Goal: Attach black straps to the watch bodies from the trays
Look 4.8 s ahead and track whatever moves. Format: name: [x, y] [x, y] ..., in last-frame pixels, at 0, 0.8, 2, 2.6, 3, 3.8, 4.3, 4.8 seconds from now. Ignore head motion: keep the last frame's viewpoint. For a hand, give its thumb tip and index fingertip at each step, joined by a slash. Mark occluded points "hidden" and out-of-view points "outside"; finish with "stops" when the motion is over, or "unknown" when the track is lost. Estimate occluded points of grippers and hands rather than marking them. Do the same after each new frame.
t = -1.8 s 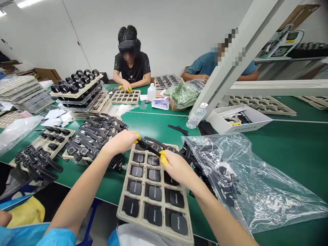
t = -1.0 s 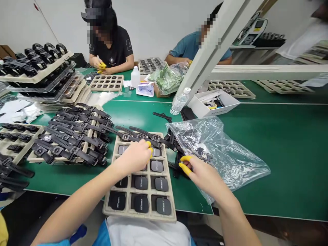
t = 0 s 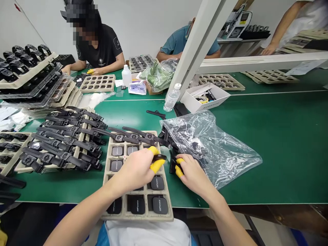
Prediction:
black square watch body: [159, 158] [132, 140] [154, 159] [153, 161] [153, 159] [154, 159] [156, 163] [158, 165]
black watch strap: [175, 164] [174, 175] [164, 177] [164, 178] [163, 178] [162, 172] [165, 177] [167, 176]
left hand: [158, 160]/[156, 159] [136, 139]/[132, 141] [152, 165]/[163, 155] [150, 166]/[157, 161] [151, 164]/[157, 154] [152, 163]/[161, 153] [150, 167]/[165, 157] [156, 172]/[167, 162]
right hand: [180, 167]/[176, 166] [170, 174]/[167, 175] [162, 161]/[158, 170] [159, 160]/[158, 172] [160, 162]/[155, 169] [160, 166]/[158, 173] [160, 165]/[158, 171] [160, 166]/[158, 174]

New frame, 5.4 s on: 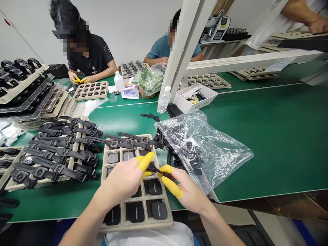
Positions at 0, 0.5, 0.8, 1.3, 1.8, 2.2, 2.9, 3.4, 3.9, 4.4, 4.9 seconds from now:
black square watch body: [152, 167] [144, 156] [145, 156] [145, 152] stops
black square watch body: [128, 156] [128, 156] [128, 156] [128, 156] [139, 160] [150, 163] [156, 170] stops
black watch strap: [167, 176] [159, 164] [158, 159] [161, 158] stops
black watch strap: hidden hidden hidden hidden [184, 161] [178, 179] [166, 184] stops
left hand: [139, 169]/[152, 156] [126, 152]/[131, 154] [131, 147]/[133, 150] [126, 161]/[125, 160] [128, 156]/[126, 159] [146, 170]/[146, 173] [150, 173]/[165, 164] [155, 178]/[163, 170] [153, 176]/[164, 169] [152, 176]/[161, 171] [152, 176]/[159, 171]
right hand: [159, 176]/[158, 181] [165, 168]/[161, 174] [166, 160]/[161, 157] [171, 174]/[167, 167] [192, 158]/[186, 157] [181, 167]/[172, 175] [162, 173]/[159, 179] stops

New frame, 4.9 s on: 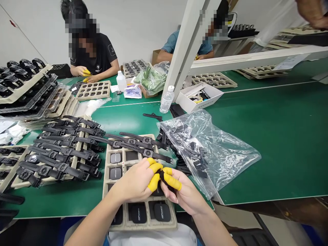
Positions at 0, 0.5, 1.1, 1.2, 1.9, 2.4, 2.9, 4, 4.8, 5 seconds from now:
black square watch body: [159, 172] [138, 157] [157, 172] [158, 171] [158, 174] [139, 160] [133, 155] stops
black square watch body: [115, 158] [115, 158] [115, 158] [115, 158] [115, 158] hidden hidden [126, 158] [152, 163] [149, 161]
black watch strap: [169, 185] [156, 169] [166, 187] [166, 187] [167, 188] [153, 164] [144, 158] [164, 162] stops
black watch strap: hidden hidden hidden hidden hidden hidden hidden hidden [182, 174] [201, 175]
left hand: [155, 177]/[162, 172] [146, 158]/[145, 154] [151, 174]/[167, 166] [150, 174]/[165, 165] [155, 178]/[165, 169] [120, 159]/[130, 156] [116, 150]/[121, 150] [123, 161]/[129, 155] [153, 168]/[153, 164] [151, 165]/[152, 159]
right hand: [164, 172]/[162, 179] [165, 181]/[166, 191] [159, 175]/[157, 183] [161, 174]/[159, 181] [160, 173]/[158, 179] [159, 169]/[157, 174] [154, 154]/[153, 155] [172, 151]/[166, 148] [177, 175]/[177, 174] [198, 171]/[195, 176]

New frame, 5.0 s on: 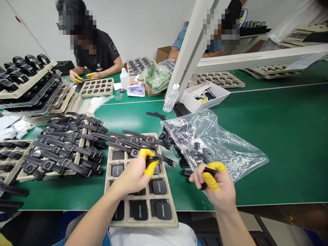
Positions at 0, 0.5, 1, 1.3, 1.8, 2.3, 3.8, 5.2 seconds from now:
black square watch body: [152, 159] [156, 166] [157, 165] [157, 167] [157, 168] [158, 170] [131, 147] hidden
black watch strap: [205, 175] [164, 182] [167, 180] [167, 181] [167, 181] [168, 185] [147, 177] hidden
black watch strap: hidden hidden hidden hidden hidden hidden [173, 170] [165, 185]
left hand: [154, 164]/[155, 158] [148, 169]/[165, 160] [153, 170]/[166, 159] [154, 172]/[161, 165] [154, 174]/[163, 165] [157, 176]/[164, 166] [138, 146]/[138, 142] [159, 184]/[159, 172]
right hand: [202, 171]/[198, 176] [158, 171]/[155, 180] [161, 166]/[159, 173] [160, 165]/[160, 175] [161, 167]/[158, 175] [162, 170]/[159, 179] [170, 170]/[167, 178] [162, 173]/[159, 181]

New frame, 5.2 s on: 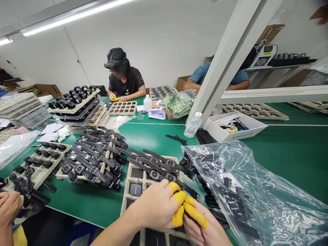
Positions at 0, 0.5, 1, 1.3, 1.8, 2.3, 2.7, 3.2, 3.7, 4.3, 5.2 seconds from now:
black square watch body: hidden [184, 204] [186, 205] [161, 190] [137, 174] [140, 170] stops
black square watch body: hidden hidden hidden hidden hidden [175, 197] [176, 191] [177, 184] [165, 182] [172, 185] [176, 193]
black watch strap: [190, 216] [192, 216] [187, 211] [184, 207] [149, 178] [152, 178] [152, 178] hidden hidden hidden hidden
black watch strap: hidden hidden hidden hidden hidden hidden [213, 206] [205, 213] [184, 210] [181, 212] [185, 211]
left hand: [181, 214]/[181, 200] [181, 212]/[186, 200] [187, 215]/[189, 198] [146, 186]/[156, 182] [122, 165]/[128, 167] [166, 203]/[165, 201] [175, 203]/[173, 204] [168, 188]/[168, 190] [169, 182]/[168, 181] [167, 188]/[180, 182] [171, 197]/[184, 190]

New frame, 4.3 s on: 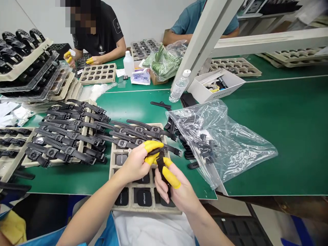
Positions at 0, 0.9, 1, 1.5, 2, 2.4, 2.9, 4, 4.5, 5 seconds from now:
black square watch body: [155, 152] [159, 158] [160, 158] [160, 161] [152, 160] [128, 135] [162, 163] [160, 157] stops
black watch strap: [164, 174] [168, 172] [168, 173] [168, 176] [169, 181] [144, 168] [159, 184] hidden hidden hidden
black watch strap: hidden hidden hidden hidden hidden [167, 177] [168, 179] [176, 169] [173, 162] [172, 162]
left hand: [151, 155]/[163, 147] [155, 162]/[167, 153] [157, 163]/[167, 154] [155, 164]/[167, 156] [159, 166]/[161, 161] [135, 136]/[133, 132] [154, 164]/[173, 158] [140, 154]/[153, 149] [145, 151]/[146, 151] [135, 165]/[137, 164]
right hand: [163, 166]/[159, 170] [165, 161]/[164, 170] [164, 162]/[164, 170] [163, 164]/[161, 172] [166, 167]/[157, 173] [162, 171]/[160, 176] [166, 165]/[162, 173] [173, 170]/[169, 172] [183, 161]/[179, 160] [180, 135]/[179, 132]

